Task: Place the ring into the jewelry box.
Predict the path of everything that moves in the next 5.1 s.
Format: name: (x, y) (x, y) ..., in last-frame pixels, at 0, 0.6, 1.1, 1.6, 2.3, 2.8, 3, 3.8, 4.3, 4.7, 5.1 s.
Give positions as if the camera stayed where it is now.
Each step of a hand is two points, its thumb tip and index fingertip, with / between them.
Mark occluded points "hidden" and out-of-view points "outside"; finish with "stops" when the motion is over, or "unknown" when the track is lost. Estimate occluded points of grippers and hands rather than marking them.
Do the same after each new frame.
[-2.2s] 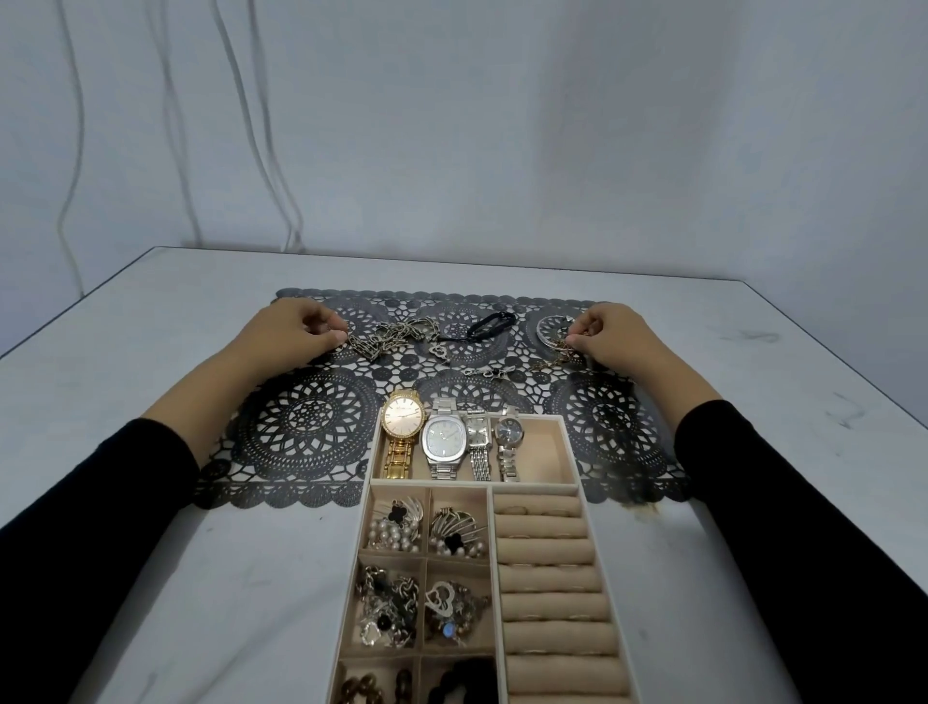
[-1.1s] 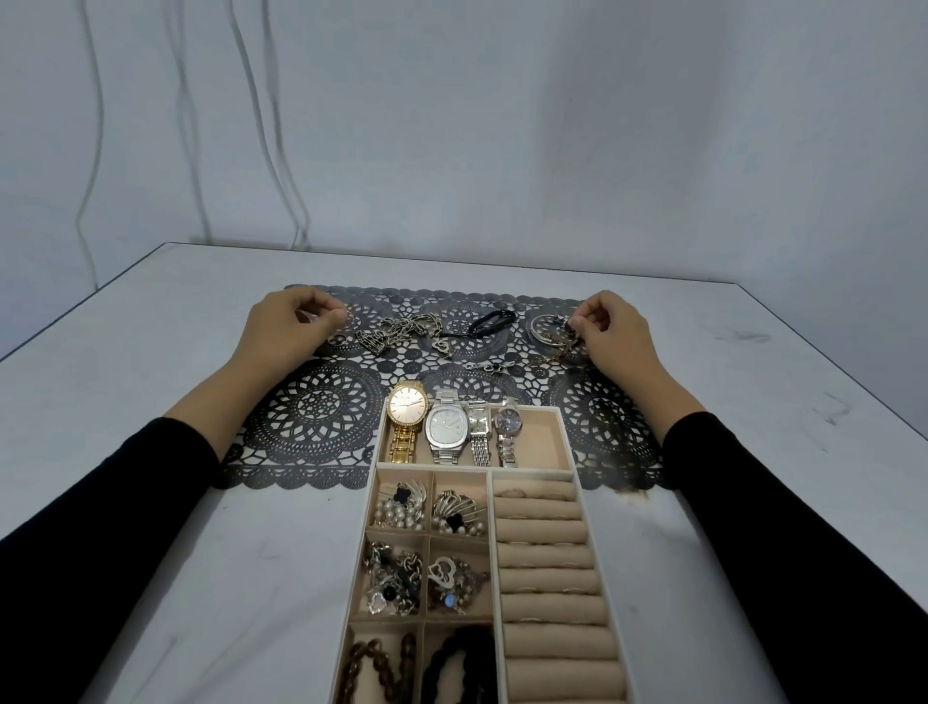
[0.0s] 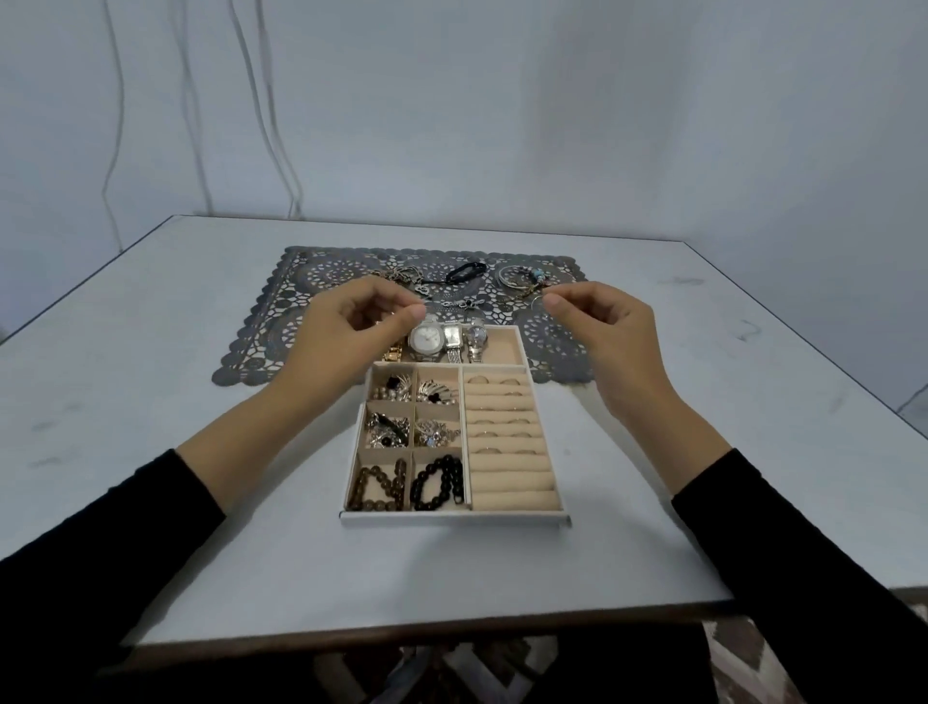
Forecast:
thin metal ring: (539, 302) (540, 395) (528, 454) (528, 461) stops
thin metal ring: (428, 316) (474, 373) (475, 375) (476, 377) (476, 381) (486, 397) (492, 414) (496, 464) stops
left hand: (420, 313)/(419, 306) (469, 368)/(466, 358) (471, 372)/(469, 364) (474, 373)/(468, 367) (475, 377)/(471, 369) (484, 395)/(480, 387) (493, 410)/(492, 402) (501, 463)/(506, 452) (488, 459)/(499, 458) (494, 463)/(506, 457) (495, 467)/(504, 460)
right hand: (548, 299)/(547, 291) (546, 392)/(545, 384) (530, 458)/(527, 447) (535, 455)/(524, 449) (535, 470)/(522, 458) (550, 363)/(537, 360) (561, 354)/(554, 336) (551, 369)/(551, 345) stops

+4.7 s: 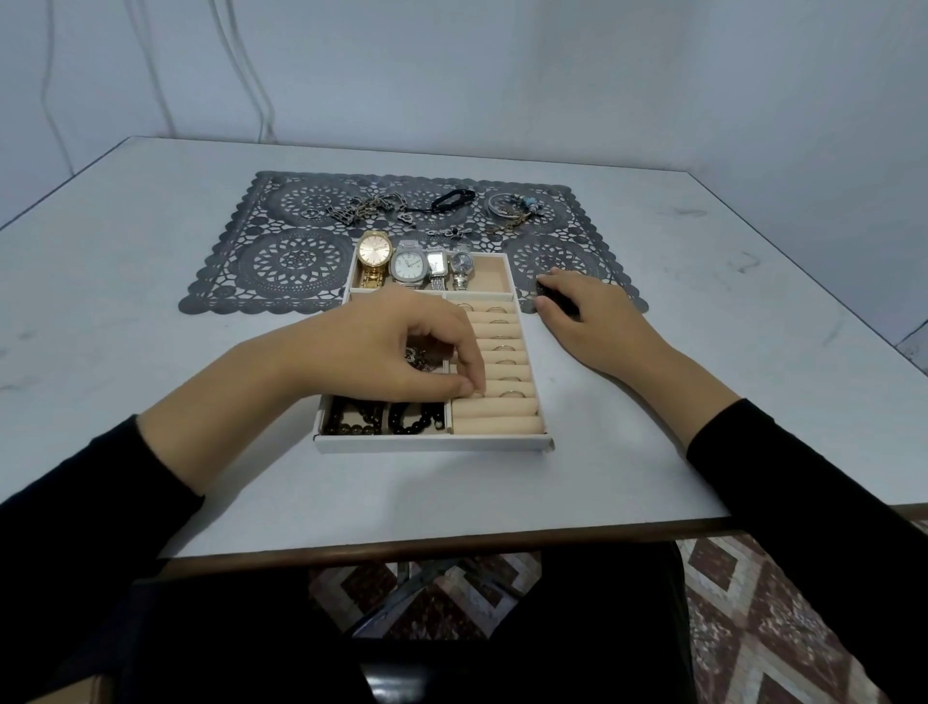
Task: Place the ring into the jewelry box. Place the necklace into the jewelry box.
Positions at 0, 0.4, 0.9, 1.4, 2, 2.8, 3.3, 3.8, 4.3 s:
thin silver chain with black charm: (448, 231) (448, 231) (448, 231) (448, 231) (448, 231) (455, 212) (468, 192) (478, 158) (458, 138)
small silver heart pendant: (407, 219) (407, 219) (407, 219) (407, 219) (409, 217) (410, 224) (407, 214) (394, 187) (372, 173)
left hand: (476, 388)/(489, 382) (476, 391)/(487, 384) (358, 195)/(376, 192) (389, 218)/(400, 209) (401, 221)/(411, 219) (403, 230)/(407, 227) (399, 219)/(406, 216) (389, 190)/(390, 182) (365, 172)/(364, 161)
right hand: (541, 297)/(539, 276) (539, 297)/(539, 273) (543, 249)/(538, 245) (489, 225)/(483, 210) (463, 229)/(457, 227) (474, 201)/(467, 201) (481, 182)/(476, 179) (490, 145)/(488, 137) (474, 120)/(471, 108)

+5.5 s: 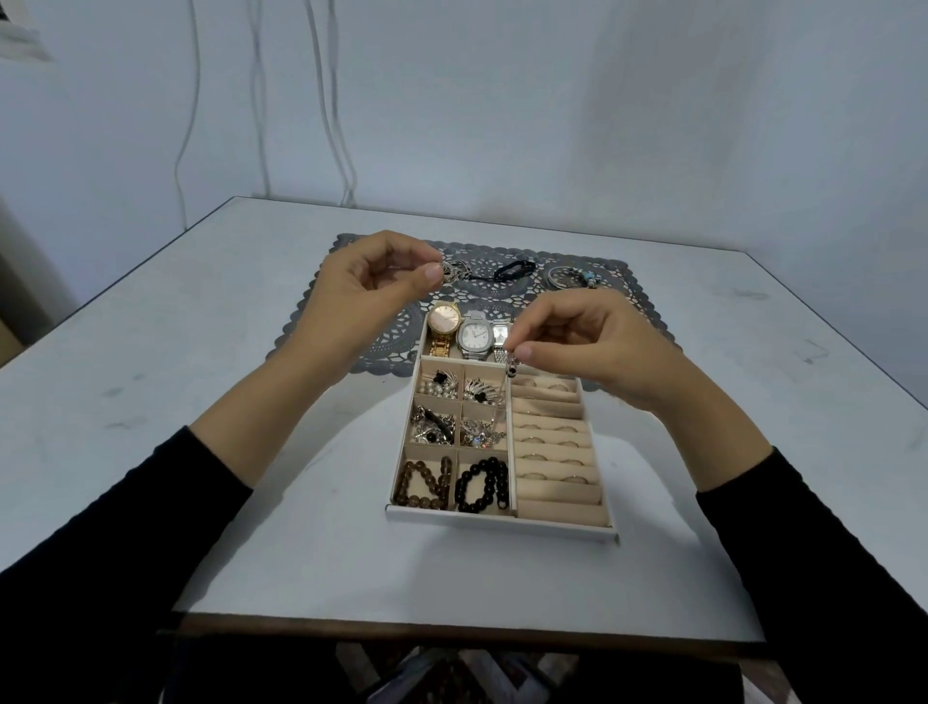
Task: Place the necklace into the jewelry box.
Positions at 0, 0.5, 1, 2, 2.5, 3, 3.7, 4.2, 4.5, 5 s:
thin silver chain with black charm: (510, 373) (489, 419) (486, 431) stops
small silver heart pendant: (447, 271) (458, 282) (464, 289) (464, 353) (446, 408) (433, 426) stops
left hand: (439, 272)/(438, 257) (452, 284)/(450, 269) (460, 290)/(457, 275) (459, 357)/(463, 343) (443, 407)/(452, 396) (433, 423)/(447, 417) (408, 292)/(424, 283) (437, 283)/(445, 261) (452, 281)/(458, 261) (451, 280)/(461, 264)
right hand: (519, 357)/(510, 346) (494, 398)/(482, 393) (489, 419)/(479, 415) (596, 361)/(597, 347) (593, 366)/(592, 358) (593, 364)/(593, 353) (606, 329)/(604, 318) (573, 299)/(570, 284) (575, 293)/(564, 287) (576, 287)/(570, 290)

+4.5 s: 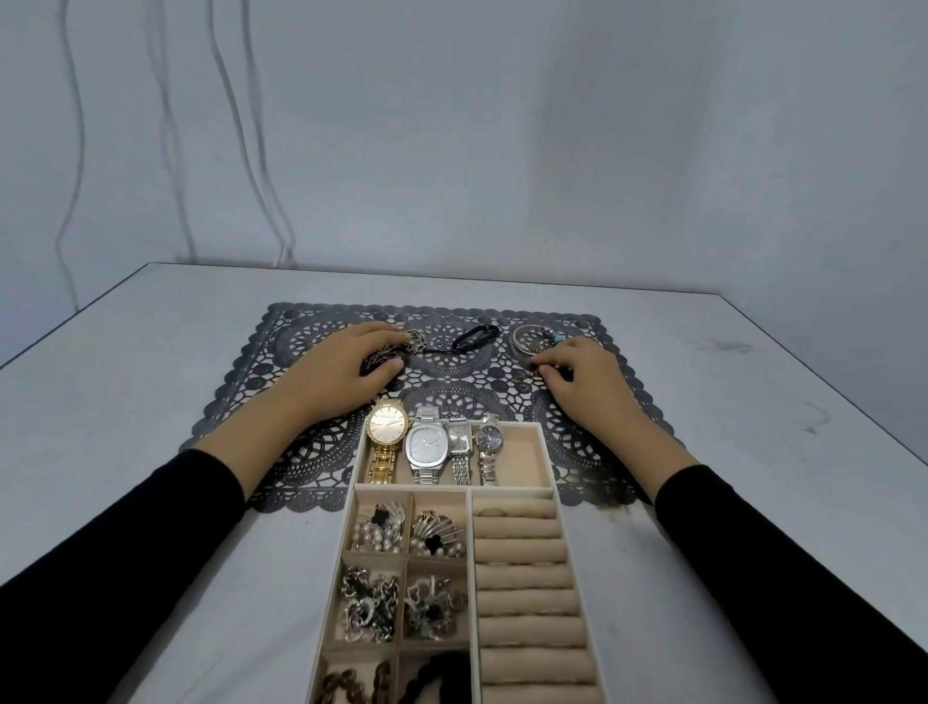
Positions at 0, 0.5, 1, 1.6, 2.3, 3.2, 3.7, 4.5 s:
gold link chain: (534, 366) (537, 364) (561, 341) (566, 334) (556, 382) (544, 372) (504, 308) (446, 413)
left hand: (401, 360)/(409, 334) (400, 359)/(411, 338) (400, 361)/(413, 340) (399, 362)/(412, 340) (352, 373)/(334, 331) (328, 380)/(314, 345) (321, 406)/(309, 369) (331, 475)/(322, 427)
right hand: (545, 364)/(532, 356) (545, 358)/(539, 362) (573, 317)/(565, 318) (586, 299)/(576, 300) (568, 376)/(559, 366) (545, 338)/(541, 338) (523, 257)/(517, 247) (471, 341)/(461, 330)

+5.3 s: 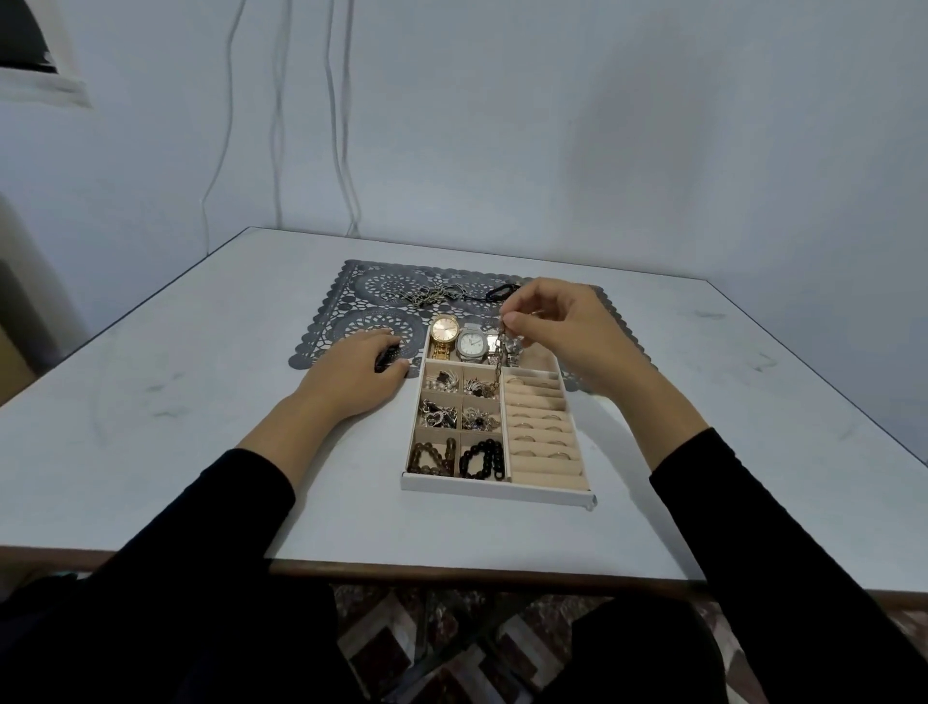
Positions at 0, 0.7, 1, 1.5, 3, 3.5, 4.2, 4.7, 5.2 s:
gold link chain: (500, 350) (494, 381) (488, 384) stops
black cord bracelet: (502, 293) (502, 293) (502, 293) (502, 293) (502, 293) (502, 293) (505, 292) (503, 288) (487, 279)
left hand: (407, 357)/(399, 333) (407, 357)/(399, 333) (407, 358)/(399, 334) (407, 357)/(399, 333) (465, 296)/(470, 276) (499, 292)/(511, 281) (498, 287)/(506, 281) (500, 283)/(507, 277) (479, 272)/(488, 266)
right hand: (508, 320)/(505, 316) (506, 361)/(501, 357) (493, 371)/(485, 368) (496, 364)/(487, 360) (540, 304)/(548, 292) (554, 283)/(551, 277) (551, 284)/(543, 277) (554, 284)/(551, 280) (556, 277)/(556, 269)

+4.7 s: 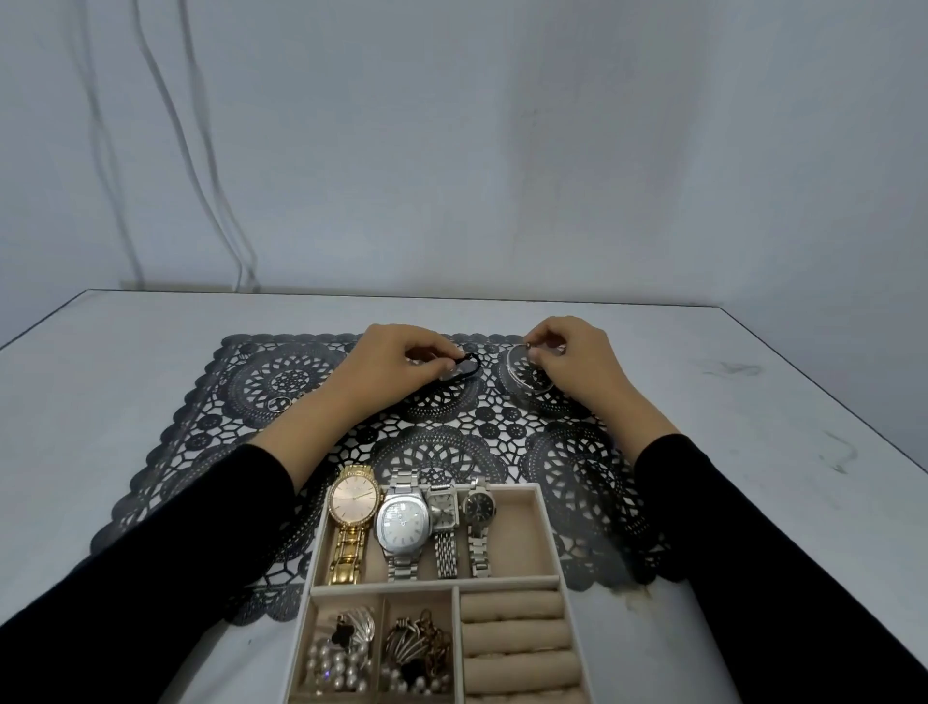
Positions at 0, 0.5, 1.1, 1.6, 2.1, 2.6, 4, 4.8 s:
silver bangle with turquoise bead: (529, 367) (517, 363) (534, 372) (495, 451) (495, 527) (498, 518) stops
black cord bracelet: (458, 370) (430, 368) (377, 384) (357, 437) (370, 448) (377, 457) (403, 474) (415, 559)
left hand: (452, 363)/(462, 354) (417, 360)/(429, 350) (357, 379)/(368, 363) (327, 440)/(341, 414) (338, 451)/(351, 425) (348, 458)/(363, 432) (367, 472)/(384, 448) (389, 549)/(414, 538)
right hand: (531, 351)/(527, 344) (534, 351)/(534, 339) (560, 357)/(564, 343) (539, 440)/(536, 407) (521, 508)/(518, 479) (513, 497)/(505, 476) (569, 478)/(574, 442) (567, 476)/(572, 447)

